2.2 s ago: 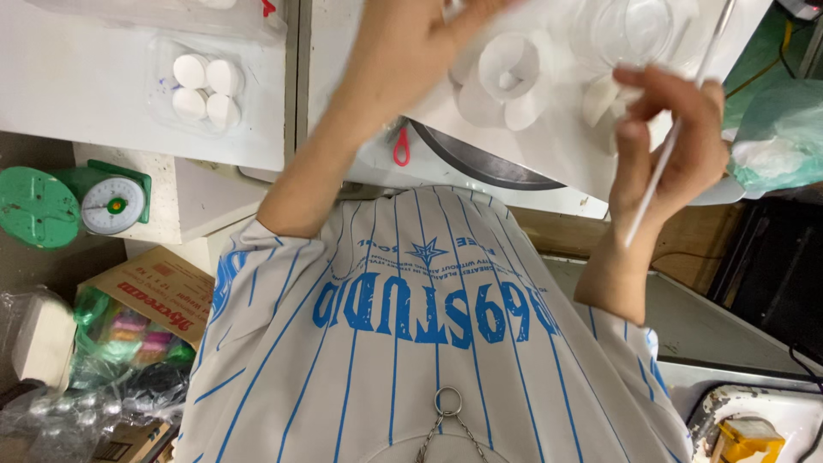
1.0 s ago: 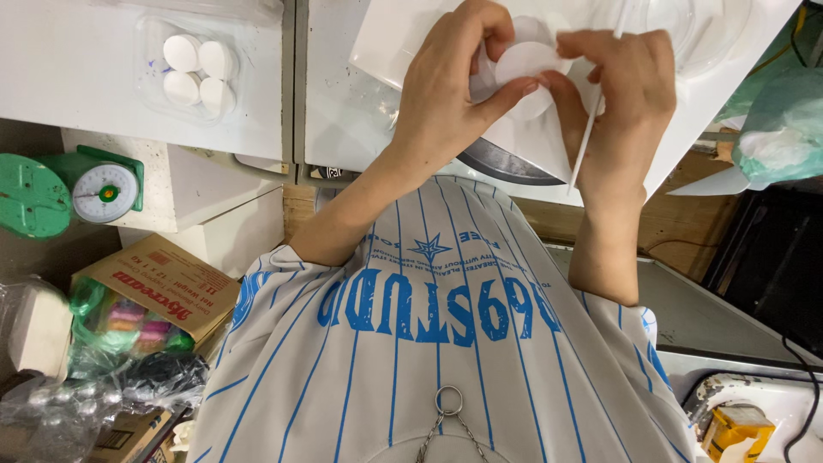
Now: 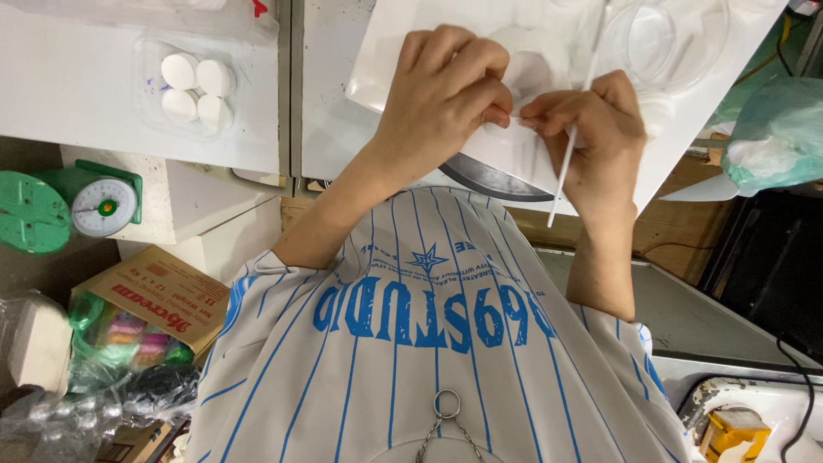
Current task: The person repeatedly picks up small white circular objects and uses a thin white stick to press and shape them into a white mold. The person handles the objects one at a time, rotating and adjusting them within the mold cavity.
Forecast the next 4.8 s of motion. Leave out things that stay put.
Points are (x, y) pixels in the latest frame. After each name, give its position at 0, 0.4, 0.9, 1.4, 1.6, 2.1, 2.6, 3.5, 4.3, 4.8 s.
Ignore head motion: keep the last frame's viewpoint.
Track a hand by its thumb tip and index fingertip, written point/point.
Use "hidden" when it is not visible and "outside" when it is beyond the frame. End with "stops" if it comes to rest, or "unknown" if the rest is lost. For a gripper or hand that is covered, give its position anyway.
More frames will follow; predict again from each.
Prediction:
thin white brush: (576, 113) (604, 134) (624, 168) (644, 201) (602, 204) (606, 202) (611, 198) (766, 40) (618, 191) (615, 175)
thin white round petal: (517, 108) (545, 110) (555, 108) (539, 106) (539, 108) (540, 107) (526, 114) stops
left hand: (508, 126)/(494, 111) (503, 120)/(490, 97) (533, 123)/(520, 113) (516, 125)/(501, 106) (518, 131)/(500, 102) (522, 132)/(502, 107) (500, 114)/(516, 91) (519, 135)/(546, 56) (528, 145)/(515, 64) unknown
right hand: (529, 114)/(553, 136) (562, 150)/(579, 121) (750, 12)/(722, 31) (633, 147)/(633, 149) (582, 173)/(589, 175) (586, 174)/(598, 177) (599, 166)/(604, 169) (732, 54)/(716, 52) (598, 176)/(597, 174) (610, 157)/(615, 150)

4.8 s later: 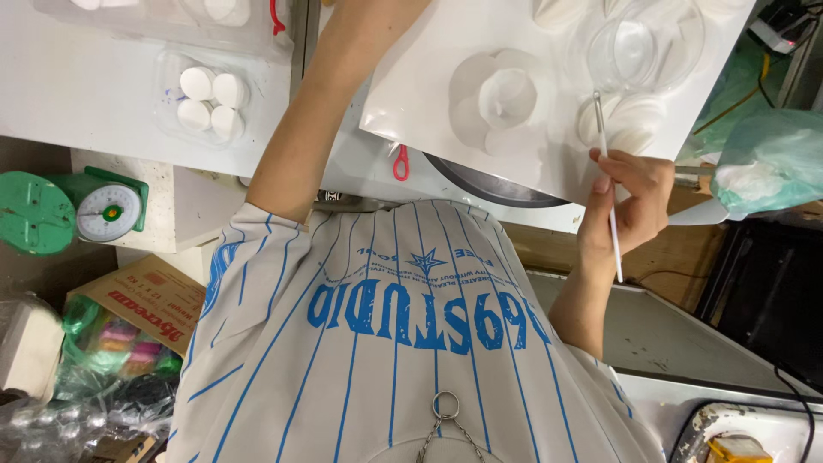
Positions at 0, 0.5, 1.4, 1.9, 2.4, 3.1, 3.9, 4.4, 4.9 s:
thin white brush: (608, 186) (636, 153) (582, 132) (587, 140) (550, 106) (558, 129) (557, 144) (563, 139) (641, 142)
thin white round petal: hidden (509, 67) (521, 96) (529, 112) (503, 94) (503, 109) (503, 117) (498, 122) (503, 111)
right hand: (604, 170)/(608, 163) (598, 154)/(604, 129) (542, 124)/(556, 99) (542, 114)/(563, 90) (503, 102)/(526, 64) (509, 114)/(523, 110) (519, 126)/(531, 153) (508, 136)/(524, 149) (629, 155)/(615, 88)

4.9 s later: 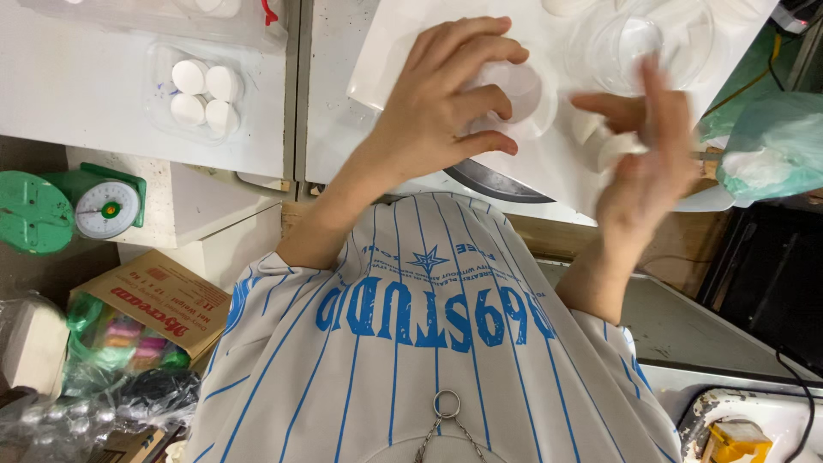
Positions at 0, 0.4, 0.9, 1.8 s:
thin white brush: (653, 139) (746, 65) (649, 196) (622, 197)
left hand: (504, 143)/(490, 120) (510, 129)/(497, 122) (511, 129)/(502, 104) (496, 112)/(495, 114)
right hand: (642, 152)/(628, 82) (687, 40)/(683, 52) (637, 143)/(628, 149) (610, 175)/(601, 166)

